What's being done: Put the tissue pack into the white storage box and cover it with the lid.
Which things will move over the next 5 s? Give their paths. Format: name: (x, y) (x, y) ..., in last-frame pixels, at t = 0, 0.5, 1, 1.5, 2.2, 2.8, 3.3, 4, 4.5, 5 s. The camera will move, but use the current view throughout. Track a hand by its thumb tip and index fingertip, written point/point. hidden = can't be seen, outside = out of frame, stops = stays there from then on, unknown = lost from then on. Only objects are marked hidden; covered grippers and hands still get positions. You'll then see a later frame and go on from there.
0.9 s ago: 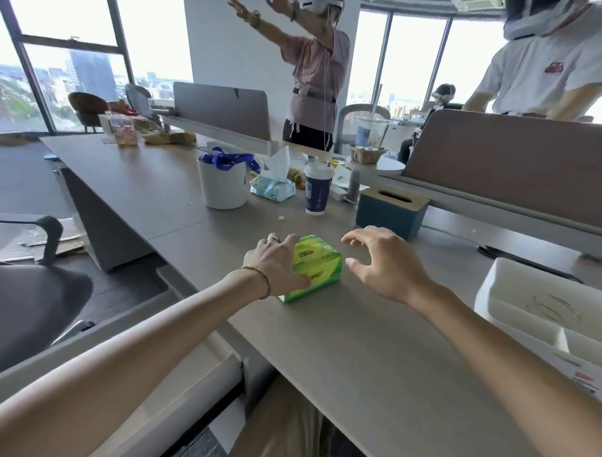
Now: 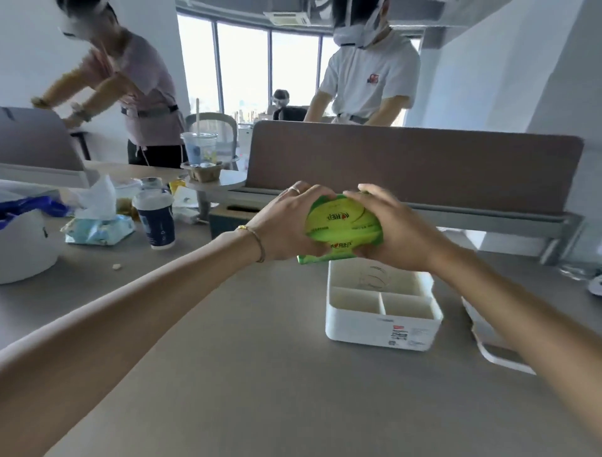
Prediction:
green tissue pack: (340, 229) (388, 255) (380, 267) (392, 263) stops
white slotted lid: (497, 341) (497, 341) (497, 341) (497, 341) (558, 343) (534, 301) (427, 258) (392, 276) (388, 278) (380, 279)
left hand: (330, 253)/(334, 198) (374, 271)/(382, 231) (371, 283)/(374, 247) (465, 283)/(463, 256) (519, 344)/(528, 325) (502, 298)/(515, 278) (395, 263)/(409, 243) (369, 281)/(376, 264) (380, 253)/(374, 241) (372, 262)/(364, 240)
right hand: (351, 254)/(347, 192) (396, 280)/(393, 227) (385, 277)/(382, 245) (478, 266)/(465, 248) (582, 349)/(561, 333) (543, 327)/(532, 287) (439, 274)/(428, 244) (404, 293)/(395, 263) (397, 264)/(392, 249) (387, 263)/(388, 242)

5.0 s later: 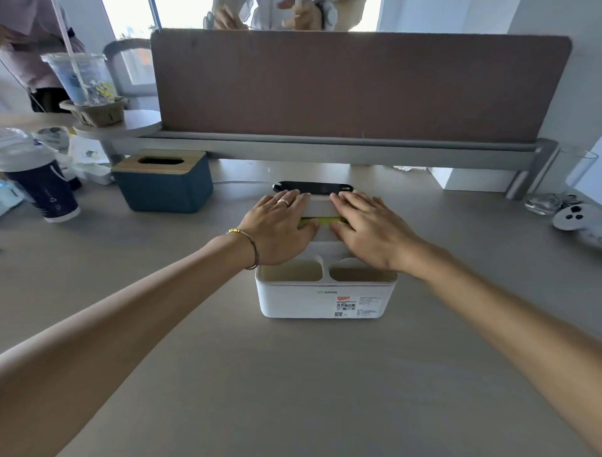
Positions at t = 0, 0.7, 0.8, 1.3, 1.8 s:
green tissue pack: (322, 221) (322, 221) (322, 221) (300, 203) (236, 163)
white storage box: (325, 283) (325, 283) (325, 283) (303, 264) (242, 212)
white slotted lid: (324, 238) (326, 239) (326, 239) (304, 220) (245, 182)
left hand: (314, 219)/(307, 191) (312, 219)/(312, 206) (327, 253)/(317, 223) (304, 283)/(309, 205) (240, 225)/(249, 170)
right hand: (332, 218)/(335, 190) (339, 220)/(342, 189) (338, 245)/(344, 201) (324, 282)/(308, 205) (255, 223)/(252, 168)

